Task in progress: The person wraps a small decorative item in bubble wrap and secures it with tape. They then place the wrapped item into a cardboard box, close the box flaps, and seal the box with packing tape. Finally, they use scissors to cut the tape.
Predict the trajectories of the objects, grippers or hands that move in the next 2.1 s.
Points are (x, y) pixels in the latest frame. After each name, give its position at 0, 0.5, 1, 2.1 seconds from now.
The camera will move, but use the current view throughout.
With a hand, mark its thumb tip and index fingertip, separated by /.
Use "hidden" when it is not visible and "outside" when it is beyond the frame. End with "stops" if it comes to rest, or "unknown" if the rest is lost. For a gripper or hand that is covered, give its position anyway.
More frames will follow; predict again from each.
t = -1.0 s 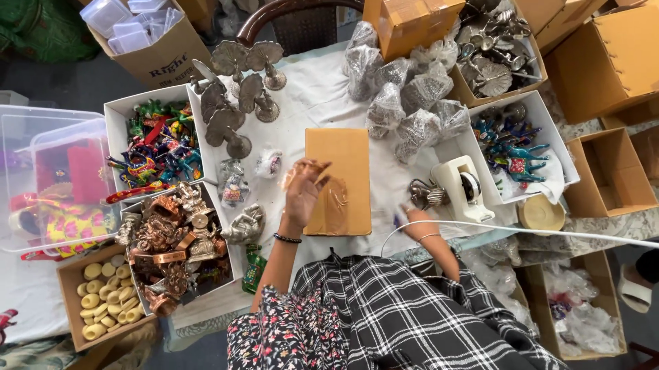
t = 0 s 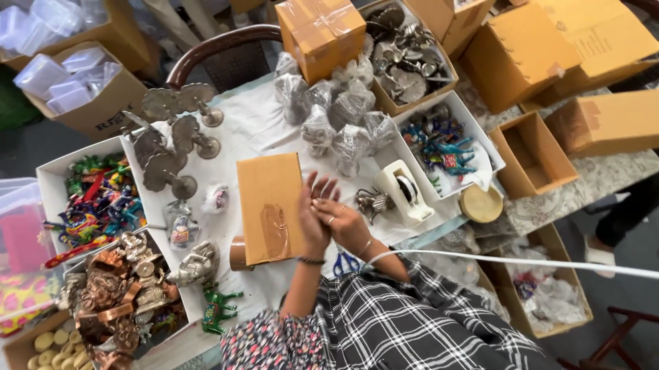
left hand: (299, 183)/(316, 172) (360, 165)/(378, 141) (369, 163)/(372, 130) (329, 310)/(334, 296)
right hand: (325, 217)/(317, 208) (396, 173)/(396, 145) (389, 211)/(373, 194) (370, 222)/(365, 218)

